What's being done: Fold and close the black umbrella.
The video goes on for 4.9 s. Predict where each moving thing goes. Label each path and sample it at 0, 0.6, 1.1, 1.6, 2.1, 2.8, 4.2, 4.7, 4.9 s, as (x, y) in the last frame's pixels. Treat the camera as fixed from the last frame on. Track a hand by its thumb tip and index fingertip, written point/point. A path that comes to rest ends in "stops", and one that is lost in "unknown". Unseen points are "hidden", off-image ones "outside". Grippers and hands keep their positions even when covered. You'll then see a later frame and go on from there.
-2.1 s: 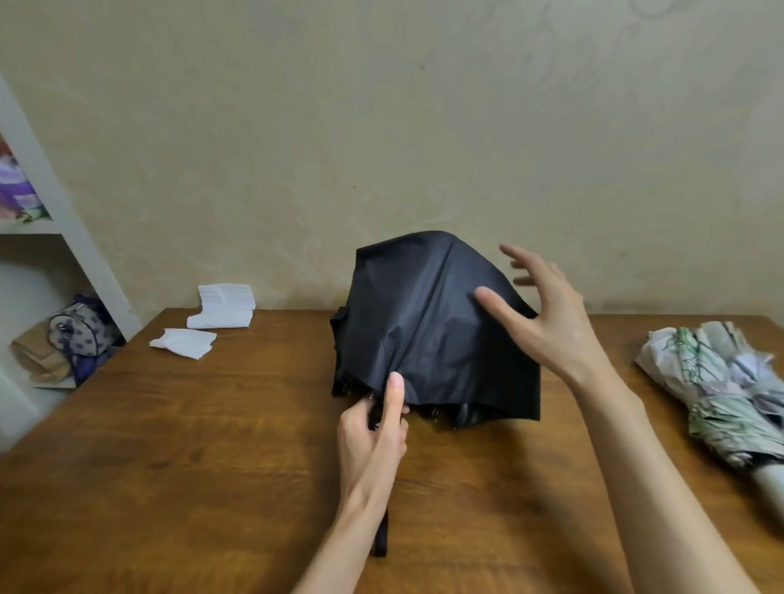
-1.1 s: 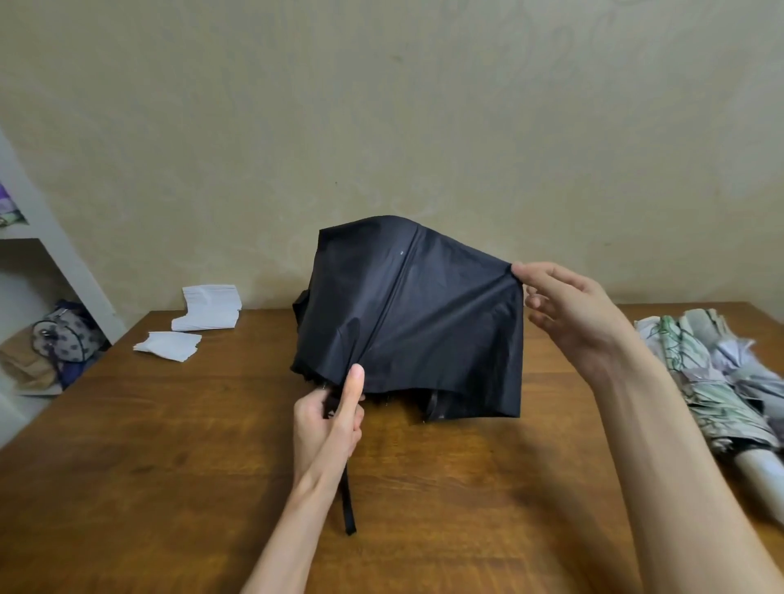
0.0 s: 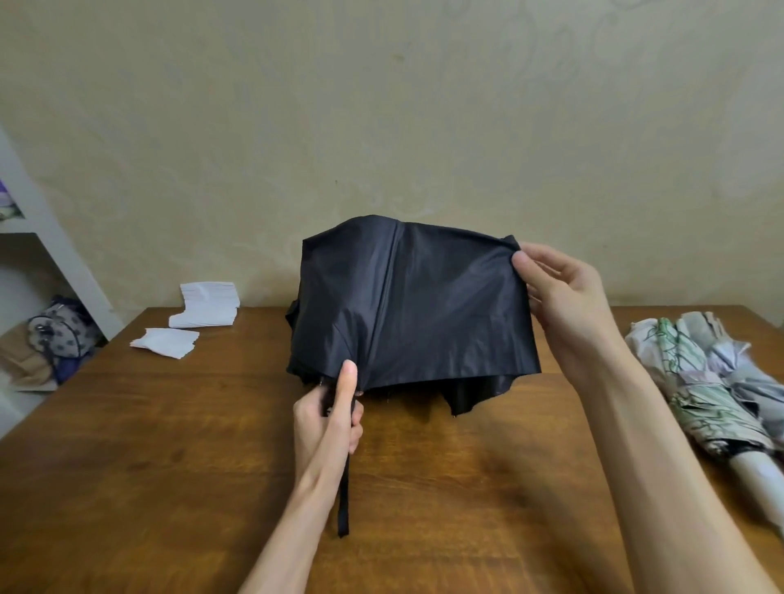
black folding umbrella: (392, 312) (395, 313) (398, 317) (394, 318) (392, 322) (397, 330) (384, 310) stops
left hand: (348, 365)/(359, 404) (377, 379)/(360, 407) (364, 372)/(363, 408) (365, 372)/(366, 407) (408, 401)/(384, 401) (389, 376)/(393, 415) (352, 367)/(352, 411) (351, 367)/(347, 408) (357, 369)/(348, 407)
right hand: (519, 257)/(502, 253) (511, 265)/(501, 266) (507, 264)/(507, 260) (508, 274)/(509, 273) (447, 240)/(441, 244) (381, 258)/(392, 224) (484, 284)/(496, 297) (509, 277)/(509, 287) (507, 266)/(504, 253)

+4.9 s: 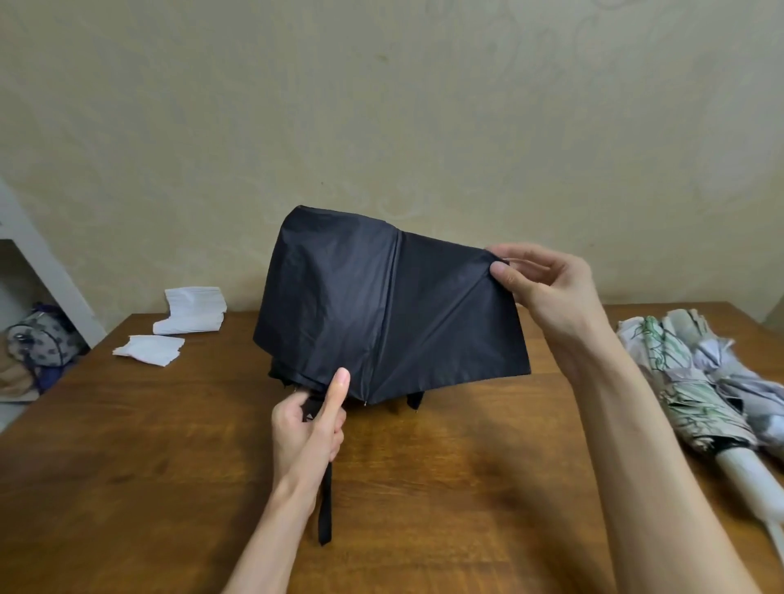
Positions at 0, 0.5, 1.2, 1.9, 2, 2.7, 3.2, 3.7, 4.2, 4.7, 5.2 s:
black folding umbrella: (370, 311) (342, 303) (346, 312) (382, 321) (382, 326) (390, 320) (383, 320) (384, 317) (391, 318) (370, 310) (328, 297)
left hand: (344, 373)/(335, 413) (323, 367)/(320, 405) (393, 391)/(375, 409) (383, 383)/(359, 429) (387, 388)/(370, 430) (375, 385)/(363, 426) (370, 376)/(368, 427) (366, 370)/(362, 425) (364, 367)/(366, 423) (327, 359)/(347, 398) (298, 355)/(337, 381)
right hand: (493, 267)/(491, 254) (464, 303)/(461, 312) (354, 301)/(341, 299) (387, 235)/(392, 239) (378, 236)/(386, 242) (405, 205)/(406, 211) (397, 254)/(408, 227) (408, 244)/(415, 216) (473, 287)/(476, 273) (487, 305)/(499, 317) (442, 325)/(474, 301)

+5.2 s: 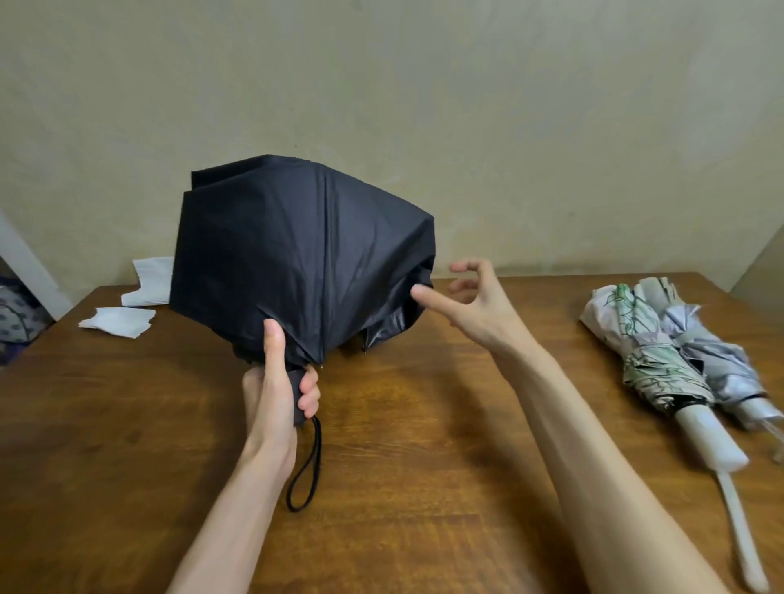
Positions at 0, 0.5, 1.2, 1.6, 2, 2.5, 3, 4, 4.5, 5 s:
black folding umbrella: (300, 262) (284, 263) (300, 267) (315, 271) (327, 285) (341, 292) (360, 300) (374, 298) (382, 296) (361, 294)
left hand: (268, 320)/(312, 347) (257, 318)/(297, 352) (278, 323)/(309, 365) (293, 327)/(313, 377) (336, 344)/(347, 390) (345, 343)/(350, 398) (348, 344)/(344, 402) (357, 334)/(382, 403) (400, 362)/(381, 380) (352, 349)/(358, 382)
right hand: (417, 291)/(451, 268) (423, 302)/(430, 304) (422, 288)/(425, 292) (428, 262)/(421, 280) (348, 255)/(358, 271) (372, 251)/(387, 193) (358, 211)/(371, 204) (368, 262)/(388, 243) (377, 255)/(400, 242) (343, 239)/(374, 233)

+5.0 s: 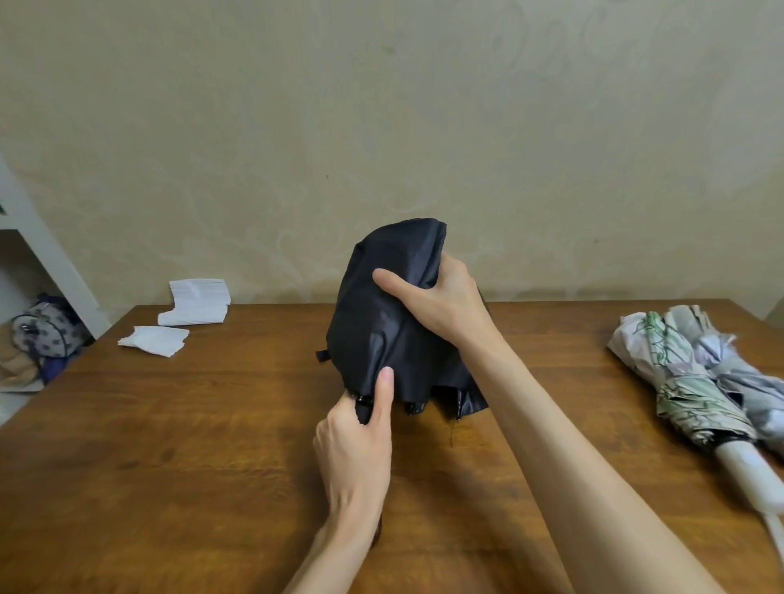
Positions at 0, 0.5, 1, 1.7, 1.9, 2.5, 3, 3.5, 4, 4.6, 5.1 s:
black folding umbrella: (392, 321) (408, 316) (406, 313) (410, 319) (408, 321) (387, 311) (379, 310) (373, 303) (391, 306) (389, 308) (358, 307)
left hand: (384, 375)/(387, 407) (355, 361)/(376, 407) (351, 360)/(367, 403) (367, 370)/(364, 417) (366, 370)/(360, 418) (359, 367)/(365, 394) (357, 366)/(357, 396) (355, 366)/(356, 397) (378, 371)/(367, 395) (368, 371)/(365, 392) (345, 363)/(344, 385)
right hand: (376, 267)/(403, 261) (476, 277)/(471, 265) (515, 260)/(507, 263) (471, 261)/(495, 284) (478, 268)/(492, 272) (462, 256)/(471, 238) (451, 274)/(446, 269) (457, 260)/(457, 258) (489, 242)/(473, 240) (477, 241)/(476, 251) (450, 331)/(455, 342)

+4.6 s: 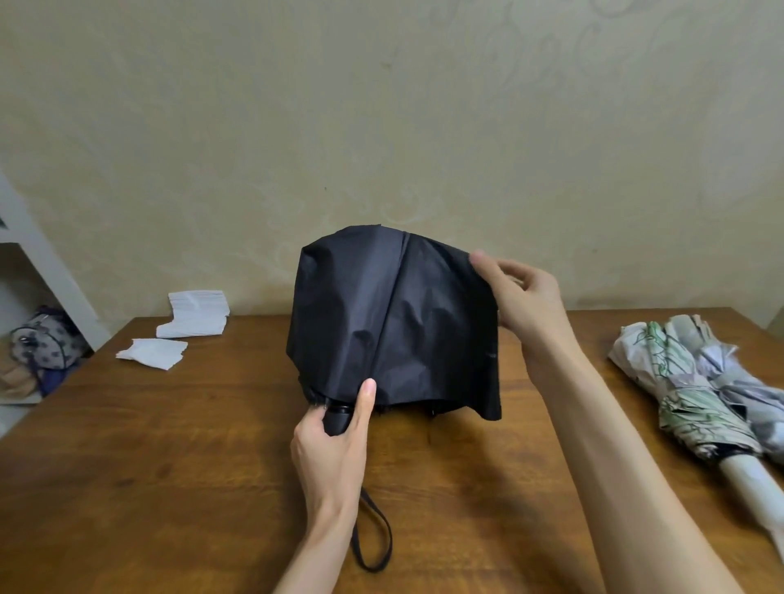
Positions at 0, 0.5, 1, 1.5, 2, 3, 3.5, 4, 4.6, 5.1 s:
black folding umbrella: (387, 321) (356, 320) (350, 314) (391, 326) (406, 340) (419, 344) (426, 351) (410, 355) (415, 350) (403, 346)
left hand: (366, 385)/(363, 406) (342, 377)/(342, 399) (400, 402)/(364, 402) (374, 381)/(381, 417) (403, 395)/(396, 428) (407, 392)/(397, 441) (429, 387)/(375, 341) (410, 390)/(368, 363) (387, 373)/(379, 364) (379, 372)/(353, 356)
right hand: (475, 254)/(473, 263) (448, 344)/(454, 354) (411, 314)/(388, 299) (375, 324)/(354, 307) (382, 254)/(395, 250) (416, 268)/(430, 261) (419, 275)/(437, 268) (382, 277)/(409, 270) (444, 301)/(486, 259) (484, 276)/(486, 288)

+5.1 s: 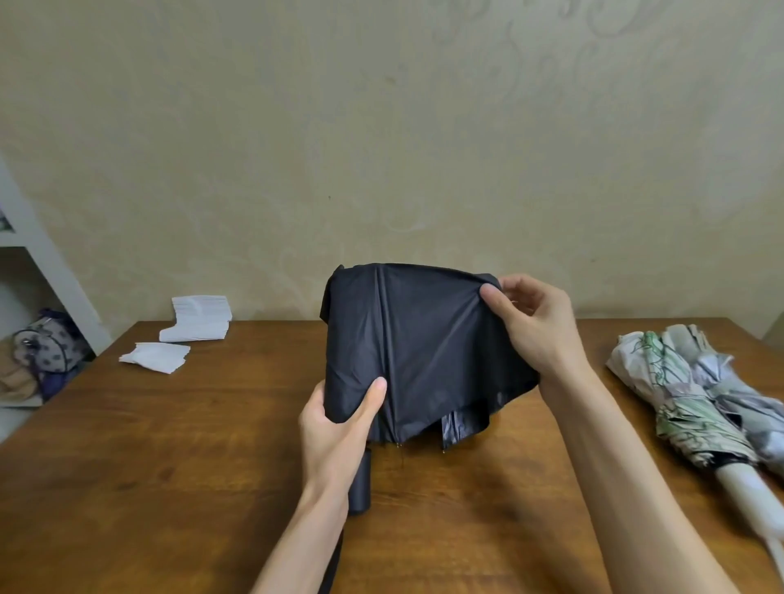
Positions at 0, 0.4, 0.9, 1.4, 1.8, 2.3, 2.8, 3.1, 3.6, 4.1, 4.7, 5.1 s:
black folding umbrella: (404, 353) (404, 349) (409, 351) (411, 352) (403, 357) (420, 341) (424, 331) (410, 326) (413, 331) (404, 329) (404, 329) (380, 321)
left hand: (381, 378)/(355, 362) (389, 391)/(358, 365) (405, 404)/(360, 371) (403, 409)/(358, 363) (423, 414)/(388, 361) (437, 404)/(392, 348) (420, 399)/(415, 415) (431, 408)/(414, 446) (389, 398)/(404, 427) (375, 392)/(373, 436) (354, 385)/(374, 418) (347, 383)/(369, 423)
right hand: (484, 285)/(486, 297) (478, 296)/(473, 306) (483, 285)/(478, 297) (482, 285)/(479, 287) (391, 331)/(423, 315) (416, 316)/(435, 300) (443, 303)/(463, 289) (410, 299)/(469, 282) (498, 271)/(495, 277) (493, 297)/(505, 299) (510, 285)/(526, 294) (497, 298)/(507, 305)

